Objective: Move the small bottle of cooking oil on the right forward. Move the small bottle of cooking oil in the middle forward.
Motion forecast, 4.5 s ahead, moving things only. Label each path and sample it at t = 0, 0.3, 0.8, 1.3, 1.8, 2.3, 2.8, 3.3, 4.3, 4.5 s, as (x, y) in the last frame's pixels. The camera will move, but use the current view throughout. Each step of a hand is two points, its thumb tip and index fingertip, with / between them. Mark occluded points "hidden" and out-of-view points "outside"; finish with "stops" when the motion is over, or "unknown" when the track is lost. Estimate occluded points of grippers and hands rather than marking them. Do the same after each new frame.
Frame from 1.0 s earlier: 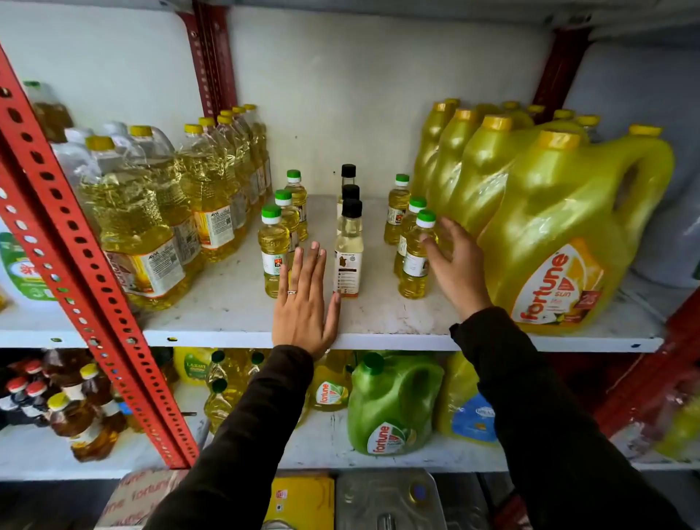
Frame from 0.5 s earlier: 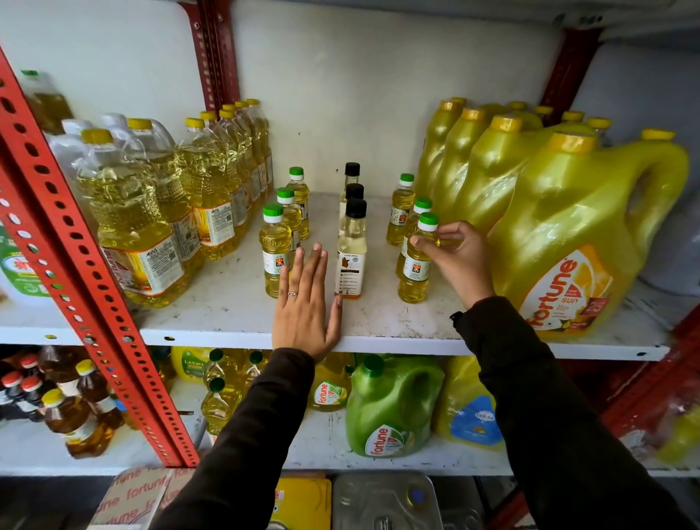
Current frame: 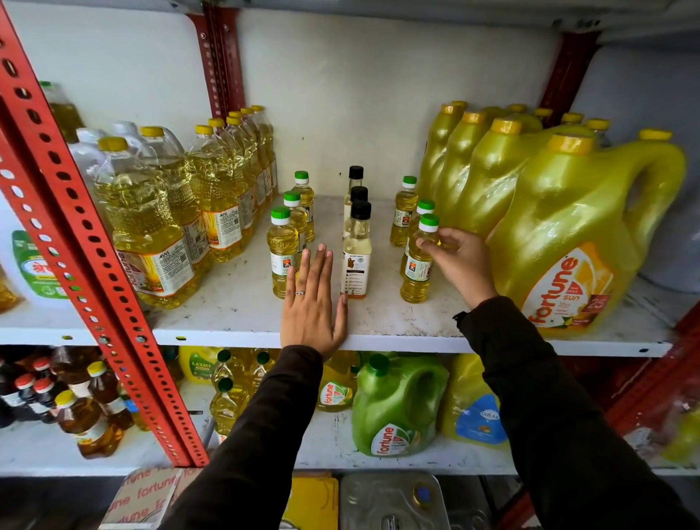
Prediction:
small green-capped oil bottle: (419, 261) (419, 263) (424, 270) (436, 288) (437, 289) (444, 283) stops
small black-capped oil bottle: (357, 252) (357, 252) (357, 252) (357, 252) (357, 252) (357, 252) (353, 253) (358, 257) (360, 279) (360, 280)
right hand: (420, 241)/(429, 231) (416, 238)/(438, 232) (422, 249)/(436, 240) (433, 268)/(446, 253) (433, 269)/(455, 249) (364, 227)/(391, 192) (351, 245)/(362, 230) (341, 242)/(363, 239) (353, 257)/(361, 261) (354, 257)/(360, 260)

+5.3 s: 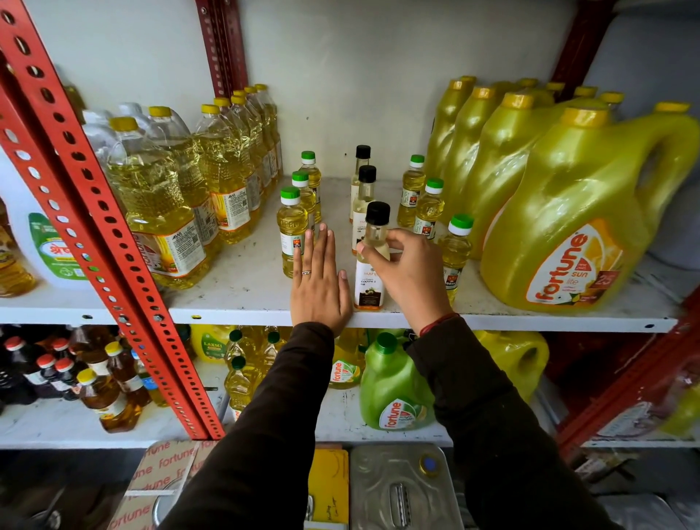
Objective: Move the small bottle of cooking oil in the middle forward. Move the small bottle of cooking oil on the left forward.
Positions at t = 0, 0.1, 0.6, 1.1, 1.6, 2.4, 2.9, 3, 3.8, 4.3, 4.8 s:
small green-capped oil bottle: (292, 234) (292, 234) (292, 234) (292, 234) (291, 236) (294, 240) (287, 247) (285, 251) (282, 262) stops
left hand: (341, 270)/(324, 231) (340, 271)/(324, 232) (342, 271)/(325, 231) (262, 268)/(244, 225) (239, 276)/(228, 234) stops
right hand: (359, 241)/(375, 240) (357, 242)/(377, 240) (367, 217)/(406, 187) (273, 198)/(317, 157) (286, 212)/(293, 207) (279, 217)/(289, 211) (264, 223)/(292, 216) (262, 227)/(290, 219) (256, 238)/(288, 229) stops

